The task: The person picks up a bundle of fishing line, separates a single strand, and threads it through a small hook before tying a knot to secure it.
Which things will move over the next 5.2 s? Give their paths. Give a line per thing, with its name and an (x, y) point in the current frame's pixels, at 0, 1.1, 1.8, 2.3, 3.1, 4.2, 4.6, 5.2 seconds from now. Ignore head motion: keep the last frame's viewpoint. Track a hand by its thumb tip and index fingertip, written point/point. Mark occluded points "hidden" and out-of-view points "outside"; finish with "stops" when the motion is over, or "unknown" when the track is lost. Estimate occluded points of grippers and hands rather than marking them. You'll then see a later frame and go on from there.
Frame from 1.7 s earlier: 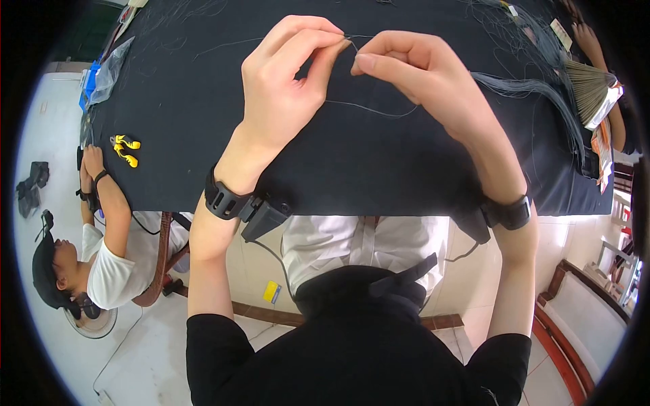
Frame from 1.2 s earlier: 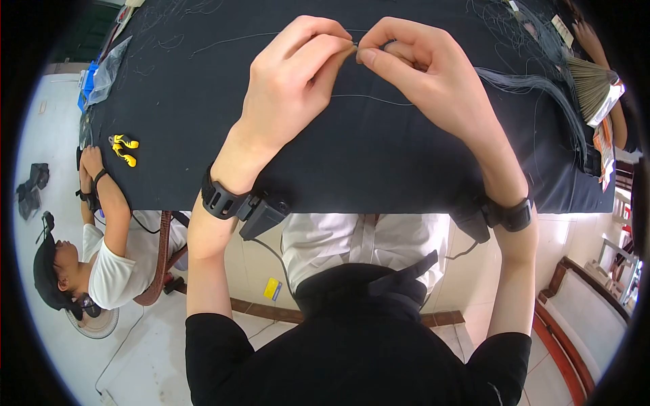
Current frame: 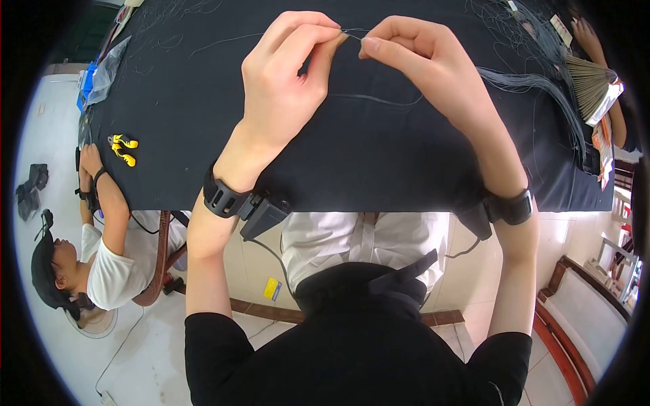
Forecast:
grey fishing line strand: (398, 104) (404, 117) (402, 110) (406, 111) (362, 72) (378, 77) (375, 77) (361, 30)
small dark fishing hook: (344, 32) (376, 60) (357, 42) (377, 62) (333, 21) (365, 42) (361, 43) (350, 30)
left hand: (336, 36)/(336, 33) (361, 59)/(364, 56) (343, 48)/(350, 42) (366, 63)/(365, 60) (321, 25)/(322, 20) (360, 51)/(359, 33) (354, 47)/(352, 41) (342, 28)/(349, 27)
right hand: (370, 43)/(365, 48) (375, 44)/(370, 60) (373, 50)/(371, 54) (375, 39)/(367, 48) (386, 20)/(366, 37) (372, 39)/(362, 49) (370, 41)/(360, 51) (383, 25)/(372, 37)

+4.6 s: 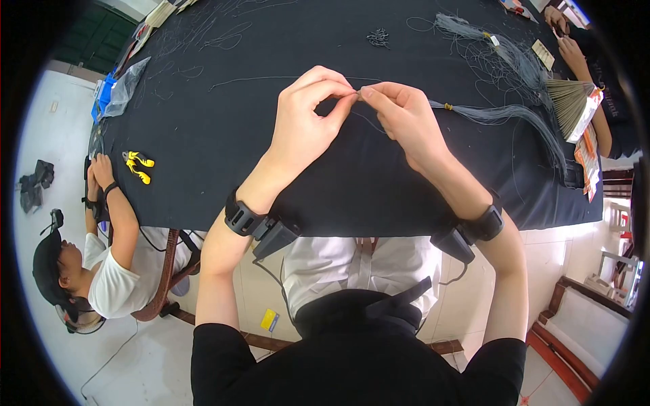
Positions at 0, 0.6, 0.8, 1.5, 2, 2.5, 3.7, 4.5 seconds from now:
grey fishing line strand: (370, 122) (359, 81) (363, 93) (362, 82) (398, 65) (428, 64) (425, 77) (301, 73)
small dark fishing hook: (359, 93) (351, 83) (343, 80) (351, 86) (353, 90) (354, 92) (343, 96) hidden
left hand: (353, 97)/(352, 92) (344, 81)/(349, 79) (336, 76)/(342, 73) (346, 87)/(350, 86) (349, 90)/(354, 90) (351, 93)/(354, 94) (340, 97)/(343, 84) (211, 83)/(216, 84)
right hand: (366, 91)/(358, 99) (377, 77)/(368, 86) (387, 69)/(376, 74) (397, 59)/(393, 62) (468, 39)/(463, 39) (520, 50)/(517, 50) (525, 54)/(522, 58) (474, 44)/(472, 41)

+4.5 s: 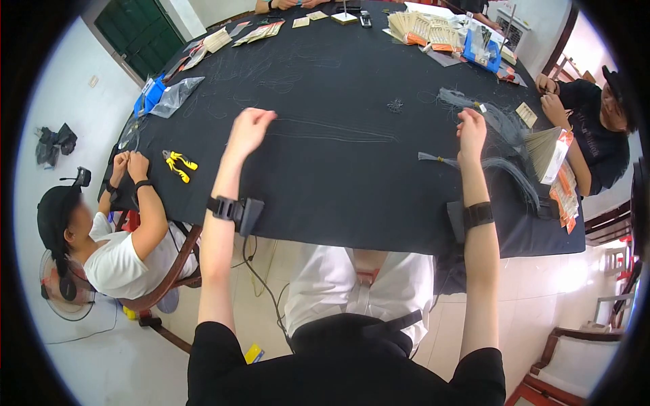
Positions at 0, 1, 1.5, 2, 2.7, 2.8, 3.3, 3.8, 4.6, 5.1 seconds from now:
tied bundle of grey fishing line: (495, 163) (495, 163) (499, 164) (505, 166) stops
left hand: (274, 115)/(275, 117) (374, 135)/(380, 143) (408, 156)/(410, 148) (440, 163)/(438, 155) (437, 162)/(438, 158) (437, 163)/(438, 159) (438, 163)/(438, 160) (444, 158)/(443, 156) stops
right hand: (462, 112)/(462, 109) (399, 153)/(402, 152) (463, 170)/(464, 162) (459, 162)/(459, 157) (458, 162)/(458, 158) (458, 161)/(458, 158) (460, 155)/(460, 153) (457, 151)/(458, 149) (462, 156)/(462, 156) (456, 155)/(455, 151)

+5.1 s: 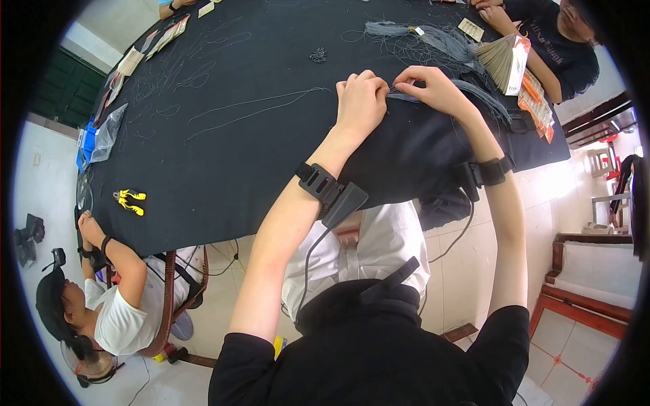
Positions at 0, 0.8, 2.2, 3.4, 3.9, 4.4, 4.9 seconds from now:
tied bundle of grey fishing line: (463, 87) (463, 88) (448, 86) stops
grey fishing line strand: (392, 86) (395, 87) (343, 75) (238, 158) (238, 160) (241, 157) (242, 154)
left hand: (384, 90)/(385, 90) (387, 97)/(383, 97) (296, 55)/(314, 65) (315, 133)/(316, 130) (318, 130)/(319, 120) (310, 121)/(312, 121) (308, 112)/(310, 108)
right hand: (401, 86)/(398, 82) (402, 84)/(402, 80) (375, 86)/(374, 85) (336, 130)/(337, 131) (335, 132)/(336, 132) (342, 128)/(344, 125) (329, 120)/(334, 126)

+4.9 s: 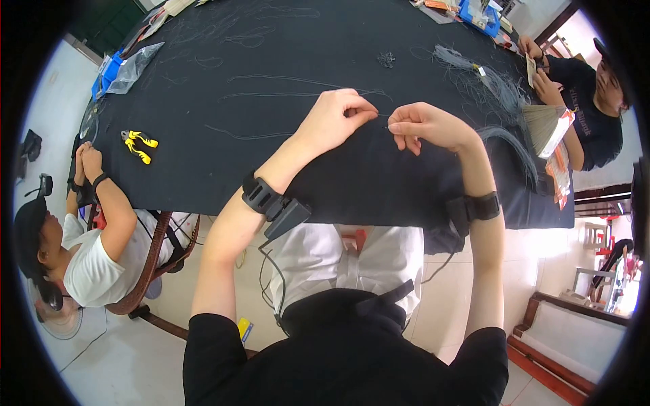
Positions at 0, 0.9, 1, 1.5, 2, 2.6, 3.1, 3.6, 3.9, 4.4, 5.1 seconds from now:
small dark fishing hook: (387, 126) (391, 121) (384, 119) (377, 114) stops
right hand: (392, 131)/(391, 137) (395, 113)/(382, 100) (390, 120)/(377, 105) (384, 116)/(383, 116) (386, 113)/(383, 111) stops

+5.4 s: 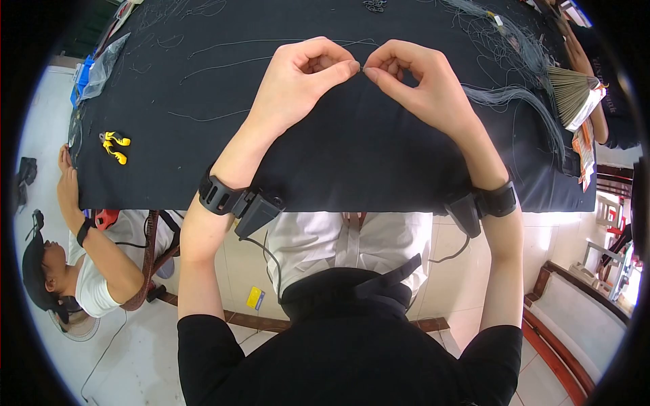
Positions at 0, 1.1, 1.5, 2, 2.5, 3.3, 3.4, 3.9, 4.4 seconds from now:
grey fishing line strand: (247, 111) (264, 97) (265, 100) (309, 81) (313, 81) stops
small dark fishing hook: (362, 69) (379, 64) (384, 69) (370, 62) stops
left hand: (351, 67)/(352, 69) (370, 62)/(373, 66) (374, 70)/(378, 70) (356, 67)/(360, 59) (363, 69)/(366, 56) (355, 68)/(357, 61) stops
right hand: (374, 74)/(373, 67) (346, 98)/(337, 119) (363, 99)/(346, 93) (385, 50)/(377, 69) (381, 57)/(370, 65) (382, 58)/(371, 69) (382, 59)/(371, 69) (377, 60)/(370, 68) (376, 58)/(371, 68)

